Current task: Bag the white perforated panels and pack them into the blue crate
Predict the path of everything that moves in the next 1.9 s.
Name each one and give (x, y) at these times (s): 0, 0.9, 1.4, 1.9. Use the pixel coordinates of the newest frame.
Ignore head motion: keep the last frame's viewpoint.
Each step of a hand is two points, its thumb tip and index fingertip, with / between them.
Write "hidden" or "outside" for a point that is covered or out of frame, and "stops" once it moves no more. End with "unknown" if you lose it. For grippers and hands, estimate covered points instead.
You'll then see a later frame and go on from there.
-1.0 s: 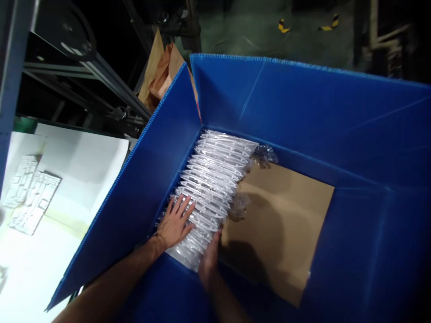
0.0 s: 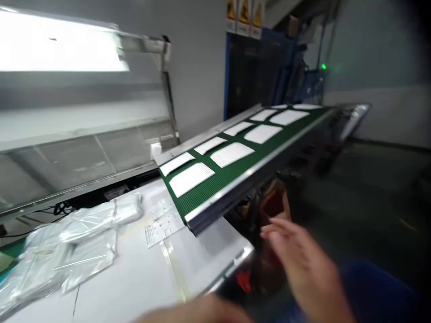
white perforated panel: (176, 163) (25, 311) outside outside
white perforated panel: (191, 179) (90, 288) outside outside

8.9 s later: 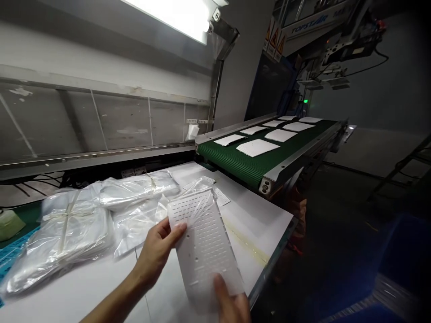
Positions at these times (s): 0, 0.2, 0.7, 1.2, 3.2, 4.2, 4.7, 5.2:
white perforated panel: (204, 251) (191, 243) (188, 257) (190, 259) hidden hidden outside outside
clear plastic bag: (201, 238) (192, 231) (191, 241) (193, 244) hidden hidden outside outside
white perforated panel: (229, 140) (229, 140) (229, 140) (229, 140) (229, 140) (192, 185) (142, 289) (149, 267)
white perforated panel: (257, 148) (257, 148) (257, 148) (257, 148) (241, 143) (248, 141) (183, 157) (129, 308)
left hand: (185, 224)/(190, 216) (177, 230)/(180, 221) (170, 254)/(173, 245) (170, 290)/(176, 270) unknown
right hand: (217, 271)/(218, 262) (217, 261)/(225, 245) (220, 240)/(216, 240) (202, 271)/(202, 240) (228, 154)/(240, 144) (250, 155)/(248, 148) (229, 167)/(235, 154) unknown

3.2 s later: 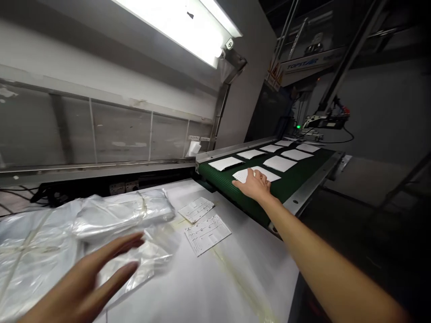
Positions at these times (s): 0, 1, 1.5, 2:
white perforated panel: (225, 163) (194, 224) outside outside
white perforated panel: (256, 175) (261, 172) (191, 205) outside
right hand: (234, 181)/(248, 171) (258, 185)/(256, 176) (249, 215)/(252, 193) unknown

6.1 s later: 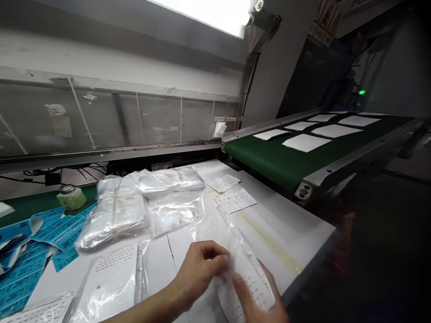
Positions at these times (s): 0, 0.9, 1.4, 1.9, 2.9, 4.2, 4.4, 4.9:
white perforated panel: hidden hidden (252, 285) (238, 267) (218, 241) hidden hidden hidden
white perforated panel: (244, 278) (252, 282) (257, 285) (239, 258) (216, 246) (91, 312) (104, 299) (104, 299)
clear plastic bag: (226, 247) (233, 235) (251, 266) (237, 248) (219, 238) (92, 308) (108, 297) (108, 297)
white perforated panel: (306, 143) (306, 143) (306, 143) (306, 143) (306, 143) (306, 143) (306, 143) (290, 145)
left hand: (230, 258)/(231, 261) (223, 217)/(224, 230) (225, 221)/(230, 223) (220, 236)/(222, 221) (207, 265)/(211, 251) (86, 291)/(93, 252) (93, 267)/(91, 237) (204, 206)/(207, 211)

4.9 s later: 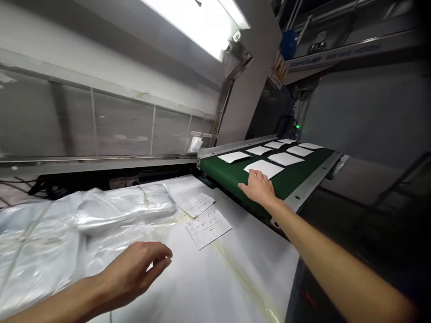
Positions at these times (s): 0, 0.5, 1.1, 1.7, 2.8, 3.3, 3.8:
white perforated panel: (234, 157) (235, 157) (210, 165) (182, 308) outside outside hidden
white perforated panel: (264, 169) (257, 169) (270, 149) outside outside outside outside
left hand: (168, 258)/(172, 263) (234, 164)/(231, 159) (210, 154)/(206, 162) (148, 279)/(150, 289) outside (137, 285)/(133, 278) (130, 269)/(135, 259)
right hand: (241, 183)/(249, 171) (253, 171)/(258, 165) (281, 146)/(277, 149) outside outside outside outside

